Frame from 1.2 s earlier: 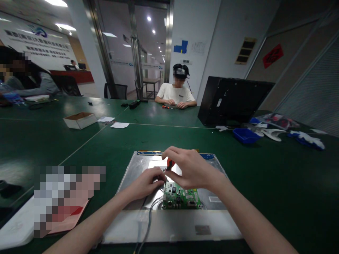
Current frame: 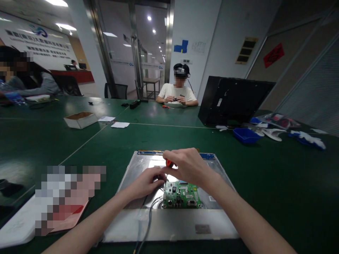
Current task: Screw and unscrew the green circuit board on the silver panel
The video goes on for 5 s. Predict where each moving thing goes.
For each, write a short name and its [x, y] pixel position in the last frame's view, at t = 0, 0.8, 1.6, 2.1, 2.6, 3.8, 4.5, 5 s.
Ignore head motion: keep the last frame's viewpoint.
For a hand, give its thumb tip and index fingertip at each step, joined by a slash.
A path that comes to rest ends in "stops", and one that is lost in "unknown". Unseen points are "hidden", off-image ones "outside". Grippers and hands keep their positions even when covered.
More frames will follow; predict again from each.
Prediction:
right hand: [163, 168]/[167, 164] [156, 162]/[168, 158] [158, 162]/[168, 162] [159, 167]/[166, 162] [160, 164]/[168, 160] [167, 164]/[167, 159] stops

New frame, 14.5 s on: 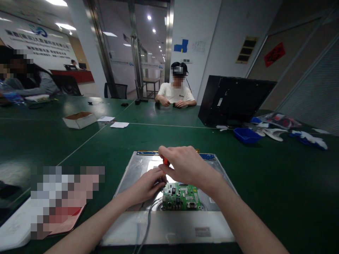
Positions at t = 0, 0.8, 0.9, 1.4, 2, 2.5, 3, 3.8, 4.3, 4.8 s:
red and black screwdriver: [166, 163] [166, 163] [166, 163] [167, 164] [167, 163] [166, 163] [167, 164] [166, 164] [169, 161] [172, 158]
right hand: [163, 165]/[164, 160] [164, 164]/[165, 159] [165, 164]/[165, 160] [162, 167]/[165, 161] [163, 165]/[165, 159] [166, 164]/[164, 161] [166, 166]/[165, 161] [167, 166]/[164, 161] [166, 163]/[168, 158] [169, 160]/[172, 155]

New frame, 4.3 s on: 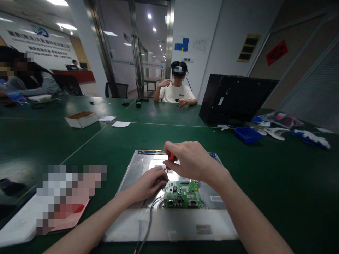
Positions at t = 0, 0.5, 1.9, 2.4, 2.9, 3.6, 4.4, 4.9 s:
red and black screwdriver: [171, 159] [174, 157] [191, 164] [188, 166] [188, 166] [184, 171] [177, 180] [174, 184]
left hand: [164, 182]/[167, 183] [160, 177]/[164, 178] [164, 193]/[165, 195] [167, 205]/[168, 204] stops
right hand: [168, 162]/[169, 156] [171, 159]/[173, 154] [187, 166]/[189, 160] [185, 169]/[186, 163] [185, 170]/[186, 164] [181, 177]/[181, 170] [175, 187]/[175, 180] [172, 190]/[173, 186]

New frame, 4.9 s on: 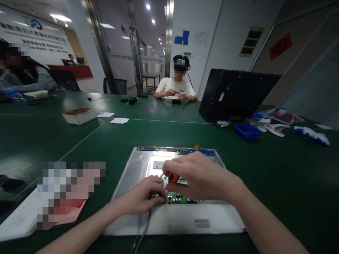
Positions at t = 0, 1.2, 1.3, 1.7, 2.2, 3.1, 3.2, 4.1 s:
red and black screwdriver: [172, 180] [168, 184] [168, 185] [169, 185] [169, 185] [169, 185] [167, 185] [170, 180]
right hand: [170, 186]/[171, 182] [167, 189]/[166, 185] [165, 191]/[166, 185] [171, 191]/[168, 187] [170, 192]/[168, 187] [170, 193]/[166, 188] [167, 190]/[165, 186] [169, 185]/[165, 180]

